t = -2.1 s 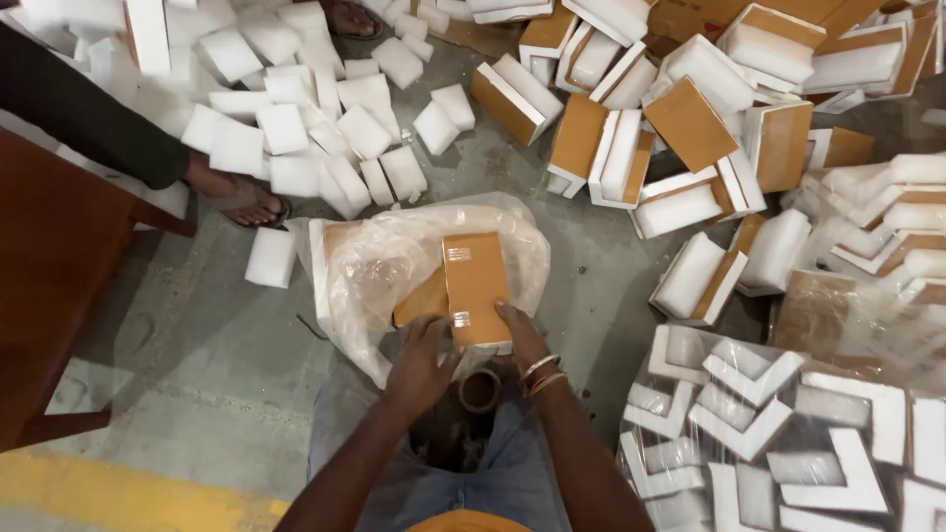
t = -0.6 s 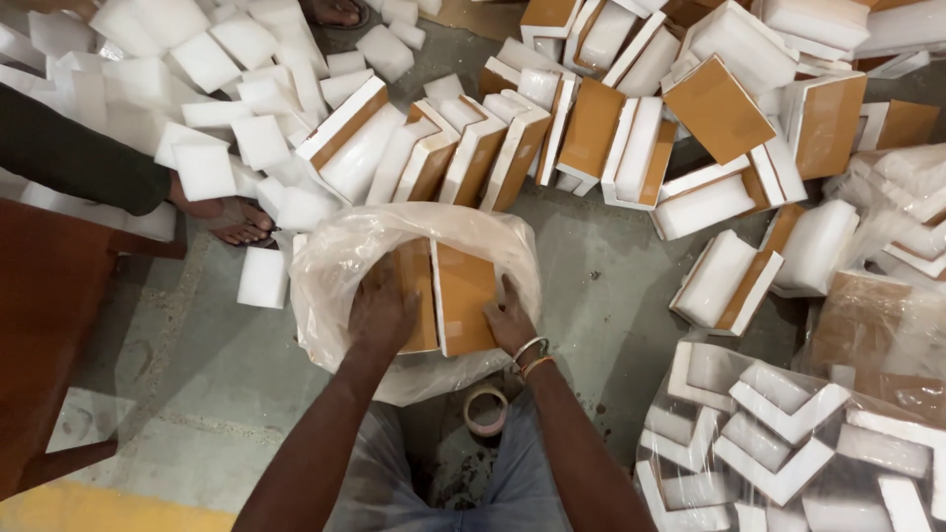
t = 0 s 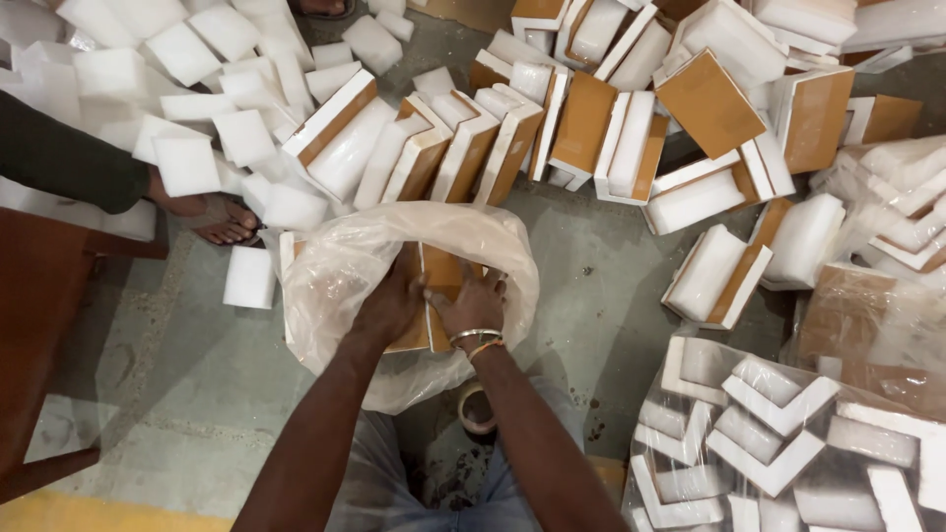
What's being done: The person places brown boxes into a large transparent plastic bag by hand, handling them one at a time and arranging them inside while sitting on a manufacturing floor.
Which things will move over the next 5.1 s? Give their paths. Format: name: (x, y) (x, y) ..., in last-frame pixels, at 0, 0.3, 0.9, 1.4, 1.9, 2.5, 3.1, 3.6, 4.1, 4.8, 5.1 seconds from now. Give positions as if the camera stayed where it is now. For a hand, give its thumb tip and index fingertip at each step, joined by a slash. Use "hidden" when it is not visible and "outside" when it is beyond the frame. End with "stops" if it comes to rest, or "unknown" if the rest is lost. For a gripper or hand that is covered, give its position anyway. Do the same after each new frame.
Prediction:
brown foam-lined corner box: (455, 296) (424, 311) (397, 318) (391, 328) hidden hidden hidden hidden hidden hidden hidden
brown foam-lined corner box: (717, 278) (717, 278) (717, 278) (717, 278) (717, 278) (717, 278) (724, 232) (696, 230) (560, 370) (500, 377) (537, 399)
left hand: (425, 274)/(405, 235) (422, 275)/(407, 243) (409, 281)/(409, 257) (418, 289)/(404, 253) unknown
right hand: (426, 298)/(462, 251) (429, 295)/(476, 255) (419, 306)/(461, 260) (422, 301)/(458, 256) (477, 287)/(493, 266) (500, 309)/(484, 298) (665, 247)/(744, 241) (707, 259)/(701, 259) (601, 400)/(617, 336) (550, 376)/(540, 343) (587, 373)/(567, 357)

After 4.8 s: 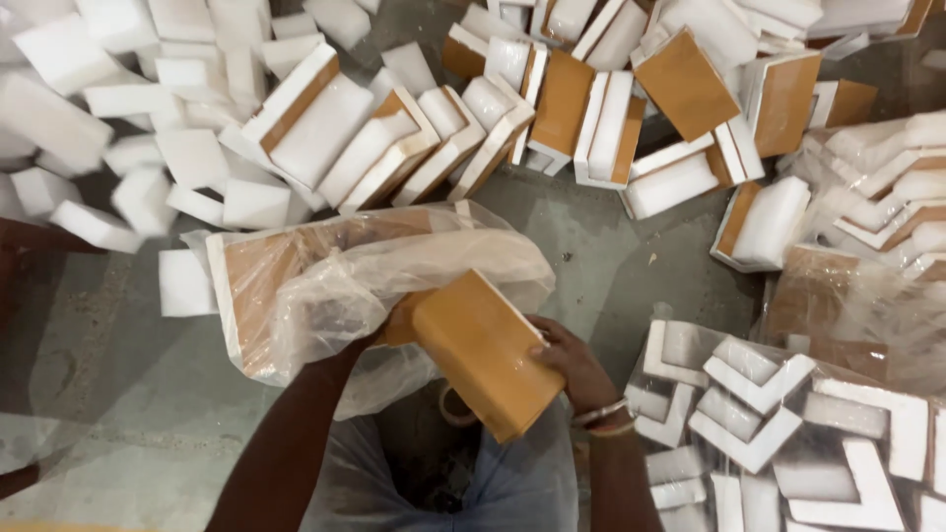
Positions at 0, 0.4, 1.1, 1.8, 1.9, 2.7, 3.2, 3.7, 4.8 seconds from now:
large transparent plastic bag: hidden hidden (377, 308) (387, 291) (387, 291) (390, 293) (397, 305) (392, 314) (408, 337)
brown foam-lined corner box: hidden hidden (429, 319) (410, 339) stops
brown foam-lined corner box: (486, 353) (522, 381) (500, 294) (485, 279) (487, 282) (489, 280) (477, 284) (471, 294) (465, 327)
right hand: (535, 354)/(523, 325) (570, 356)/(549, 343) (541, 307)/(530, 280) (505, 283)/(509, 259) (504, 281)/(509, 257) (517, 303)/(523, 304) (522, 336)/(526, 331) (513, 261)/(553, 232) (478, 381)/(482, 355)

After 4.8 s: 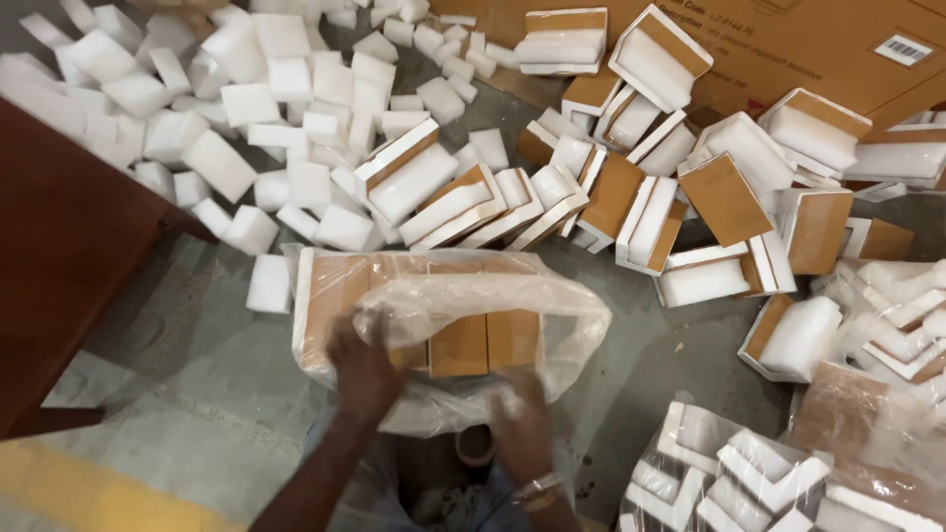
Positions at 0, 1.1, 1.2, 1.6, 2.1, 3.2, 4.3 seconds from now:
large transparent plastic bag: (443, 337) (409, 342) (414, 338) (410, 346) (421, 338) (357, 399) (327, 353)
brown foam-lined corner box: (408, 352) (402, 344) (407, 340) (393, 343) (355, 354) stops
left hand: (420, 348)/(393, 311) (338, 322)/(312, 329) (333, 323)/(313, 326) (322, 319)/(300, 320) (342, 385)/(339, 367) (158, 402)/(178, 401) (236, 426)/(196, 420)
right hand: (497, 388)/(506, 367) (355, 350)/(374, 336) (355, 362)/(368, 334) (344, 374)/(354, 331) (538, 332)/(555, 321) (540, 305)/(561, 278) (577, 435)/(582, 426)

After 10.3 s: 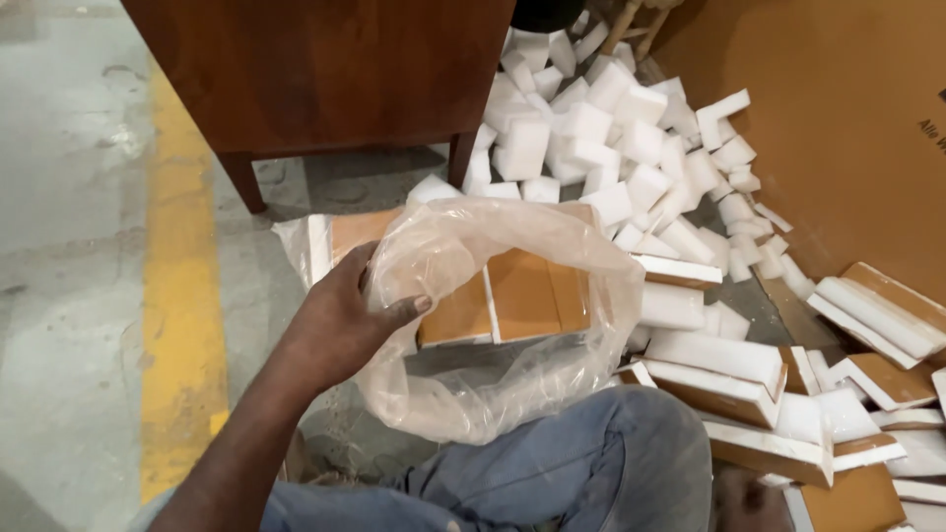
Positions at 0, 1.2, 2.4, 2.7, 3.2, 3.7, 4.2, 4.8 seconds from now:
large transparent plastic bag: (480, 310) (487, 334) (489, 321) (495, 317) (501, 318) (480, 301) stops
brown foam-lined corner box: hidden hidden (764, 489) (842, 393) (489, 314) (439, 310) stops
brown foam-lined corner box: (455, 310) (446, 329) stops
left hand: (422, 295)/(391, 249) (386, 287)/(394, 271) (386, 275)/(386, 253) (389, 279)/(383, 252) (395, 294)/(390, 249) (372, 274)/(367, 233) (385, 288)/(386, 251) (379, 288)/(371, 247)

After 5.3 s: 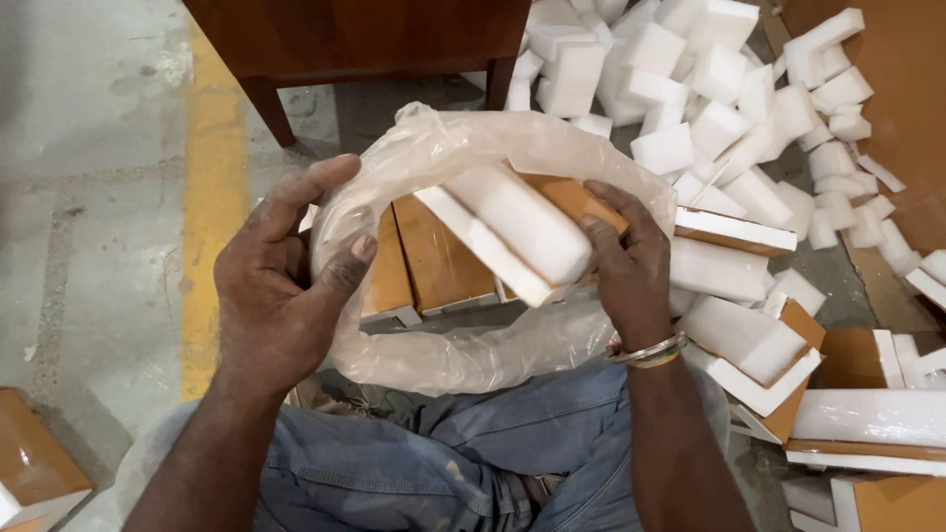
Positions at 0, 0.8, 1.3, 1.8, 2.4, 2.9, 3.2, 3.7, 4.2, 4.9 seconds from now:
large transparent plastic bag: (488, 251) (484, 253) (481, 261) (467, 268) (455, 269) (459, 265) (455, 263) (457, 261) (462, 271) (409, 274)
brown foam-lined corner box: (517, 229) (429, 269) (427, 283) (455, 299) (383, 266) (383, 266) (383, 266) (383, 266) (404, 280) (377, 215)
left hand: (370, 243)/(345, 169) (360, 232)/(352, 168) (367, 243)/(365, 174) (350, 246)/(340, 178) (327, 242)/(312, 177) (343, 242)/(337, 182) (358, 240)/(354, 184) (375, 256)/(369, 198) (401, 274)/(401, 213) (448, 292)/(473, 231)
right hand: (575, 223)/(578, 192) (477, 289)/(493, 240) (448, 351)/(482, 232) (578, 332)/(522, 284) (531, 251)/(521, 191) (481, 256)/(505, 198) (493, 271)/(495, 216) (460, 240)/(468, 196) (423, 256)/(442, 213) (434, 217)/(426, 209)

